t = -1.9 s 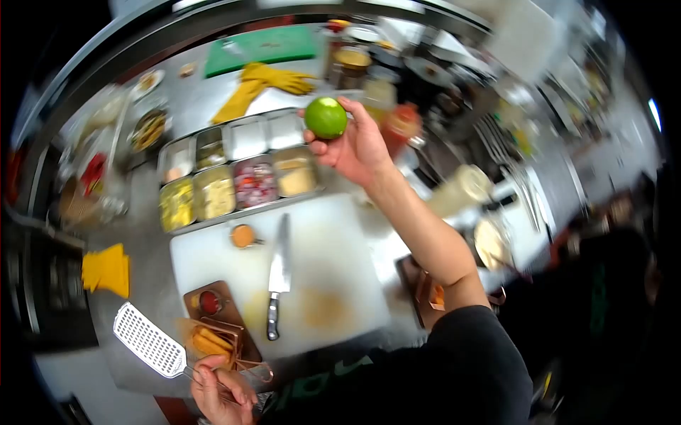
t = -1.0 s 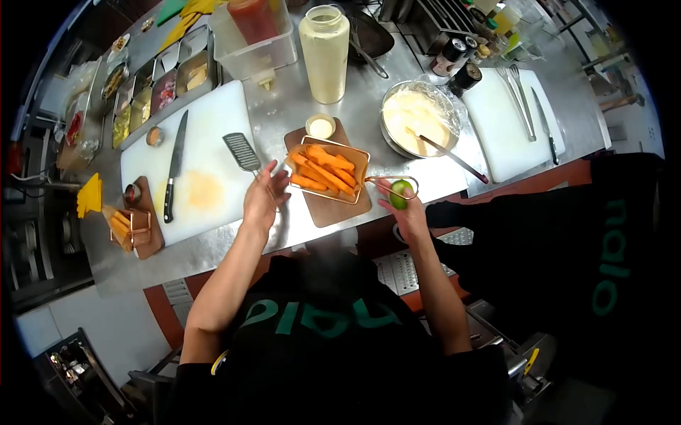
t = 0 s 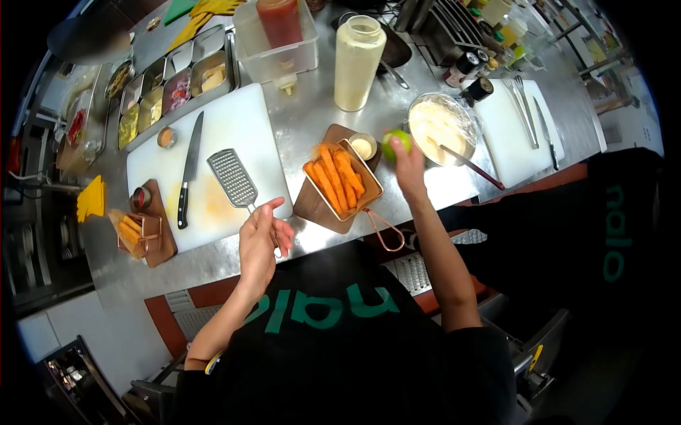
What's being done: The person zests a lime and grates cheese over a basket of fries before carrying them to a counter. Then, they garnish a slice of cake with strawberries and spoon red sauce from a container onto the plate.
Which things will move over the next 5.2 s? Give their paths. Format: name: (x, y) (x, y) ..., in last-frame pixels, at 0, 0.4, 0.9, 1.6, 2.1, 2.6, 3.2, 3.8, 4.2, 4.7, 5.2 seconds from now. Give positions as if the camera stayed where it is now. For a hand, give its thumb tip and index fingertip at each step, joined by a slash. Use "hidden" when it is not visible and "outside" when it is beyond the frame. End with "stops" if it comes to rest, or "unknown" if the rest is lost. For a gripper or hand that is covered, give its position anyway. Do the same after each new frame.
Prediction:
green lime: (396, 146) (355, 203) (388, 179) (360, 178) (357, 162) (365, 155) (345, 181) (371, 142) (354, 184) (394, 142) (340, 99)
flat metal hand grater: (232, 177) (338, 181) (348, 197) (334, 199) (342, 202) (339, 198) (325, 181) (332, 184) (334, 176) (349, 193) (287, 158)
left hand: (262, 206)/(282, 204) (349, 238)/(361, 245) (354, 244)/(367, 254) (348, 233)/(357, 247) (353, 239)/(362, 253) (349, 232)/(358, 248) (345, 224)/(354, 239) (341, 221)/(352, 236) (348, 225)/(359, 241) (357, 225)/(367, 240) (291, 203)/(302, 219)
right hand: (395, 138)/(388, 137) (334, 217)/(348, 185) (362, 189)/(370, 174) (335, 190)/(350, 173) (335, 175)/(348, 161) (341, 167)/(355, 150) (319, 196)/(331, 177) (335, 164)/(349, 144) (337, 198)/(341, 171) (362, 164)/(369, 140) (287, 106)/(298, 69)

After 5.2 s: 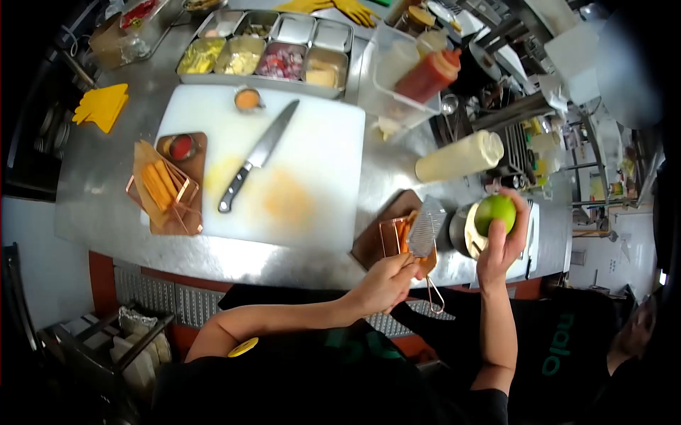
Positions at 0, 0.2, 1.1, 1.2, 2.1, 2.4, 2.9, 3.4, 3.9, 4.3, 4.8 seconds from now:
green lime: (495, 215) (403, 85) (335, 36) stops
flat metal hand grater: (426, 226) (383, 203) (316, 156) (311, 156) (430, 249) (433, 252) (435, 255) (438, 254) (433, 255) stops
block of cheese: (322, 74) (322, 74) (314, 74) (315, 71) (453, 266) (455, 270) (452, 254) (456, 253) (451, 264) (446, 254) (447, 266)
left hand: (416, 265)/(416, 279) (370, 241)/(373, 259) (311, 193)/(320, 207) (306, 191)/(316, 205) (437, 285)/(434, 293) (439, 285)/(437, 291) (440, 287)/(437, 294) (444, 287)/(442, 293) (439, 288)/(440, 295) (437, 292)/(437, 298) (435, 289)/(433, 295)
right hand: (494, 217)/(503, 192) (379, 91)/(398, 69) (311, 81)/(326, 77) (313, 78)/(329, 77) (456, 262)/(461, 239) (458, 262)/(464, 241) (459, 244)/(466, 225) (463, 246)/(468, 227) (461, 257)/(464, 236) (458, 248)/(462, 226) (459, 256)/(467, 240)

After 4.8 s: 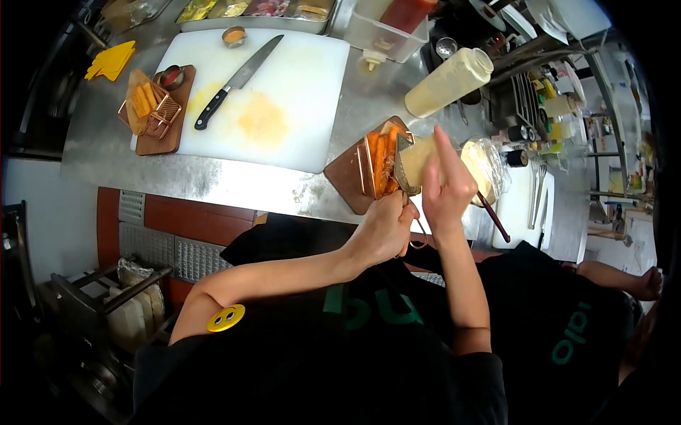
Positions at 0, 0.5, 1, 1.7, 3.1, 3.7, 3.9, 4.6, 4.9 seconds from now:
flat metal hand grater: (402, 164) (409, 167) (402, 167) (408, 161) (285, 110) (284, 14) (311, 5) (306, 10) (306, 10)
block of cheese: (417, 160) (429, 156) (436, 166) (441, 162) (363, 68) (310, 7) stops
left hand: (412, 209)/(411, 220) (413, 207)/(412, 222) (410, 204)/(408, 218) (398, 195)/(399, 220) (297, 144)/(300, 159) (292, 28)/(299, 38) (320, 17)/(325, 29) (256, 172)/(261, 159) (244, 178)/(248, 170)
right hand: (438, 156)/(443, 128) (445, 153)/(449, 126) (454, 163)/(470, 139) (456, 179)/(463, 158) (371, 54)/(379, 49) (347, 11)/(340, 18) (440, 73)/(425, 75) unknown

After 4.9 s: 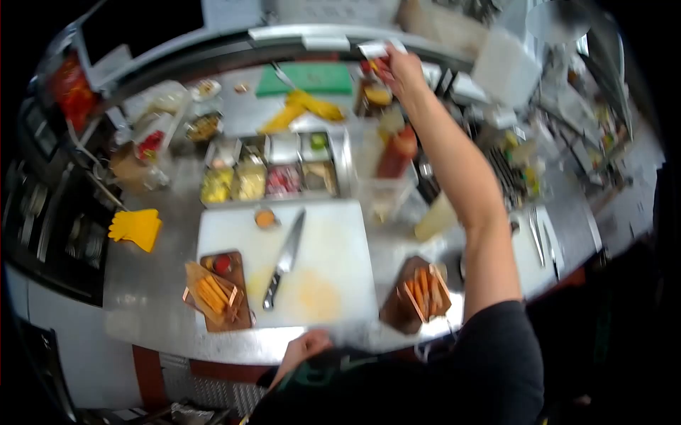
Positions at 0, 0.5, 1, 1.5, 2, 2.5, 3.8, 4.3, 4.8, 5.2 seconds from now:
wooden board with basket of orange fries and white dip: (421, 293) (421, 293) (420, 294) (421, 330) (411, 357) (298, 424) hidden hidden hidden hidden
white paper order ticket: (379, 49) (499, 293) (441, 255) (431, 279) (428, 310) (303, 384) (51, 350) (51, 359) hidden hidden
left hand: (327, 343)/(324, 334) (376, 343)/(376, 341) (386, 322)/(383, 325) (392, 350)/(395, 353) (393, 367)/(385, 358) outside/(291, 417) (83, 407)/(84, 404) (65, 387)/(67, 385) unknown
right hand: (389, 45)/(380, 54) (498, 299)/(494, 297) (445, 257)/(435, 259) (435, 282)/(423, 283) (436, 311)/(426, 311) (313, 382)/(310, 376) (50, 345)/(51, 345) (51, 356)/(48, 352) unknown

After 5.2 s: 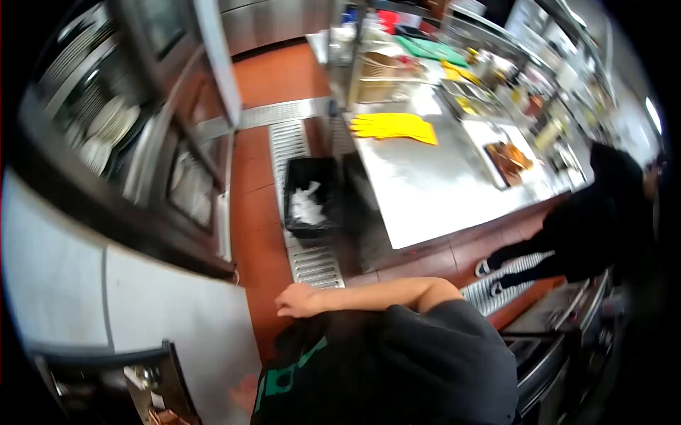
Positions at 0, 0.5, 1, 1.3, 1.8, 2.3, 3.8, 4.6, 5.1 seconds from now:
wooden board with basket of fried sticks and ketchup: (508, 160) (508, 160) (508, 160) (508, 160) (505, 174) (491, 187) (484, 304) outside outside
white paper order ticket: hidden hidden hidden hidden hidden (534, 60) (383, 171) outside outside
left hand: (228, 388)/(243, 378) (411, 229)/(419, 237) (502, 202)/(502, 212) (514, 189)/(513, 193) (504, 200)/(500, 200) (487, 217)/(485, 216) (469, 316)/(454, 316) outside outside
right hand: (280, 315)/(281, 307) (493, 228)/(494, 236) (538, 170)/(535, 169) (515, 133)/(508, 136) (505, 139)/(497, 152) (539, 67)/(533, 71) (387, 162)/(383, 162) outside outside

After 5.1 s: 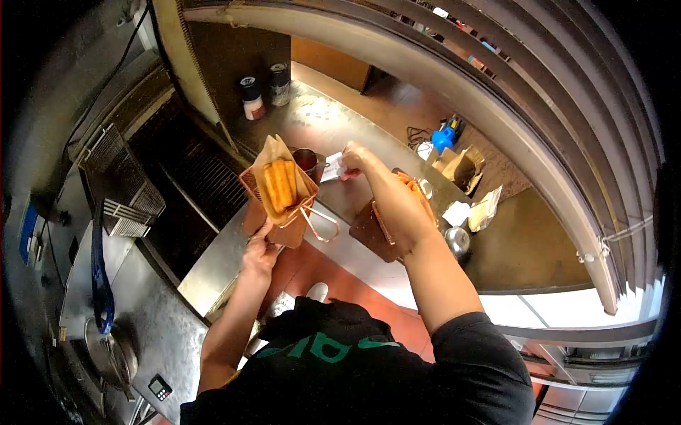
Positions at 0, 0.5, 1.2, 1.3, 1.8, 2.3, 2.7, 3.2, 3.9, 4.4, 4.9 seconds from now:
wooden board with basket of fried sticks and ketchup: (280, 188) (324, 149) (376, 183) hidden hidden hidden hidden hidden hidden hidden hidden
white paper order ticket: (334, 167) (360, 140) hidden hidden hidden hidden hidden hidden hidden hidden hidden
left hand: (271, 220)/(268, 212) (289, 189)/(295, 188) (320, 242)/(316, 241) (350, 266)/(345, 262) (471, 337)/(468, 336) (529, 409)/(526, 410) (536, 379)/(535, 379) (551, 399)/(550, 398) outside outside outside
right hand: (340, 166)/(341, 167) (427, 122)/(434, 113) (428, 248)/(443, 222) (440, 300)/(440, 291) (485, 402)/(485, 401) (482, 416)/(472, 415) outside outside outside outside unknown

